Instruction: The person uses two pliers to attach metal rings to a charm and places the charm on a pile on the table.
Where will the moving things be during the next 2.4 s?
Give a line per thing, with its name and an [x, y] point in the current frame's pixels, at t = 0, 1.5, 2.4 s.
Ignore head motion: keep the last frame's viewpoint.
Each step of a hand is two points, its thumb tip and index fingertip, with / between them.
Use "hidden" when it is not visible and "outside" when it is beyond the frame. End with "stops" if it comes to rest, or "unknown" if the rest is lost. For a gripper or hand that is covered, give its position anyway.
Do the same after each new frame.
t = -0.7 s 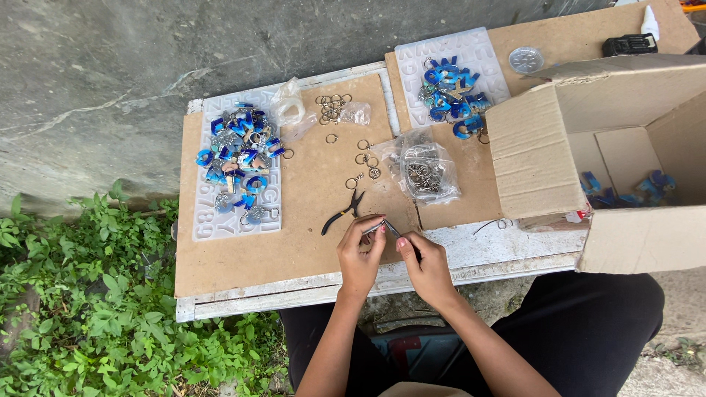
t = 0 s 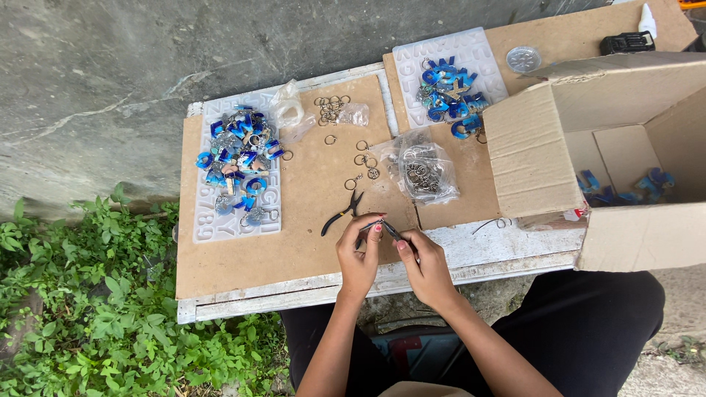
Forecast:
metal key ring with chain: [368, 230] [362, 239] [358, 240]
left hand: [376, 222]/[382, 216] [379, 234]/[377, 232] [375, 238]/[371, 234]
right hand: [401, 239]/[393, 245] [402, 245]/[393, 228] [397, 248]/[392, 225]

